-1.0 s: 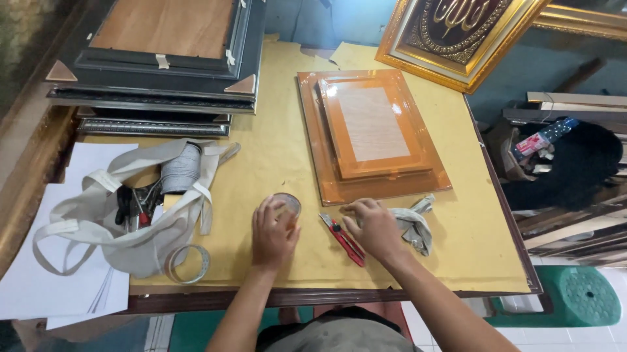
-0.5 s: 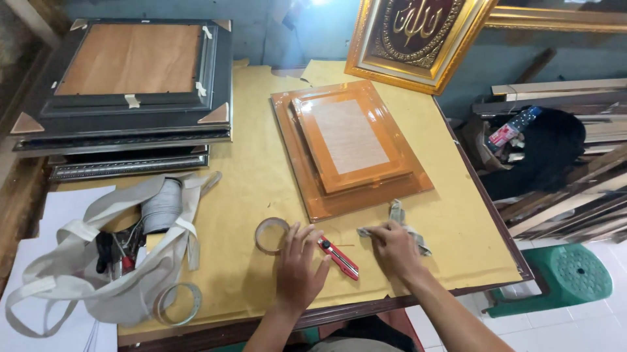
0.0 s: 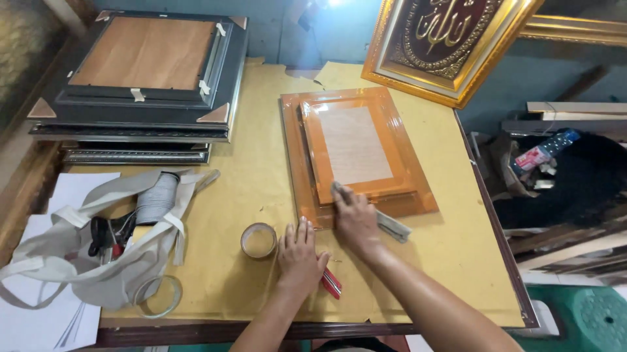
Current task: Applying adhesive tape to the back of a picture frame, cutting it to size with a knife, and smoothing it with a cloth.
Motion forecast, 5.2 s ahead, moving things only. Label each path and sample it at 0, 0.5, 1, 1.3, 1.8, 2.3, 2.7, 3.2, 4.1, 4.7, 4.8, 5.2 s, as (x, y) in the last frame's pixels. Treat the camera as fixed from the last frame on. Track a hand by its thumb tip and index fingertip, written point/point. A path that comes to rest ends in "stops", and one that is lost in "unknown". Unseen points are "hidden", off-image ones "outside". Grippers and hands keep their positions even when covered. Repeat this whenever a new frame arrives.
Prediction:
gold picture frame with taped back: (357, 154) (357, 154) (357, 154) (357, 154) (357, 154) (357, 154) (357, 154) (357, 154) (356, 161) (379, 144) (392, 131) (433, 103)
grey cloth: (385, 221) (438, 208) (357, 212) (360, 232) (464, 247) (486, 248) (445, 192) (450, 195) (440, 261) stops
left hand: (329, 253)/(310, 222) (335, 258)/(312, 221) (327, 266)/(312, 225) (329, 269)/(312, 225) (335, 257)/(313, 226) (411, 209)/(396, 178) (410, 212)/(393, 179) (403, 214)/(393, 179) (310, 192)/(288, 191) (264, 125)/(285, 125) (258, 96)/(293, 100) (344, 30)/(337, 53)
right hand: (339, 211)/(333, 183) (393, 212)/(382, 201) (317, 225)/(303, 201) (313, 218)/(299, 200) (426, 231)/(421, 200) (437, 223)/(426, 191) (440, 204)/(429, 173) (442, 211)/(438, 176) (428, 186)/(426, 188) (492, 172)/(480, 171) (512, 156)/(496, 156) (558, 115)/(535, 122)

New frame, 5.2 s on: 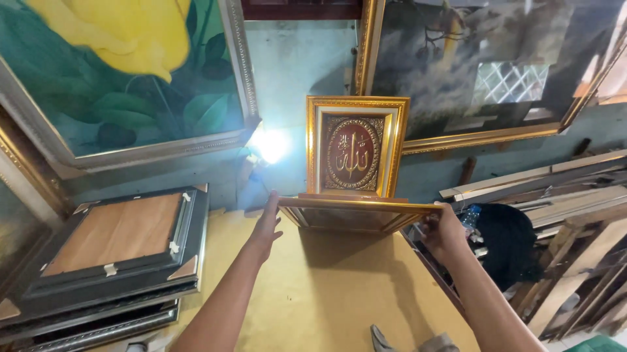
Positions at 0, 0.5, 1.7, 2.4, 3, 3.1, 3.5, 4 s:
gold picture frame with taped back: (357, 213) (357, 179) (349, 160) (363, 139) (353, 103) (355, 104) (369, 143) (349, 158)
left hand: (274, 187)/(276, 198) (294, 145)/(293, 149) (321, 129)/(301, 130) (368, 105)/(352, 92) (339, 142)/(323, 152) (337, 138)/(325, 145) (334, 151)/(325, 156) (327, 158)/(302, 156)
right hand: (435, 203)/(426, 209) (437, 146)/(421, 158) (390, 128)/(400, 124) (385, 109)/(401, 90) (437, 127)/(426, 133) (424, 136)/(428, 144) (406, 157)/(412, 151) (387, 167)/(393, 159)

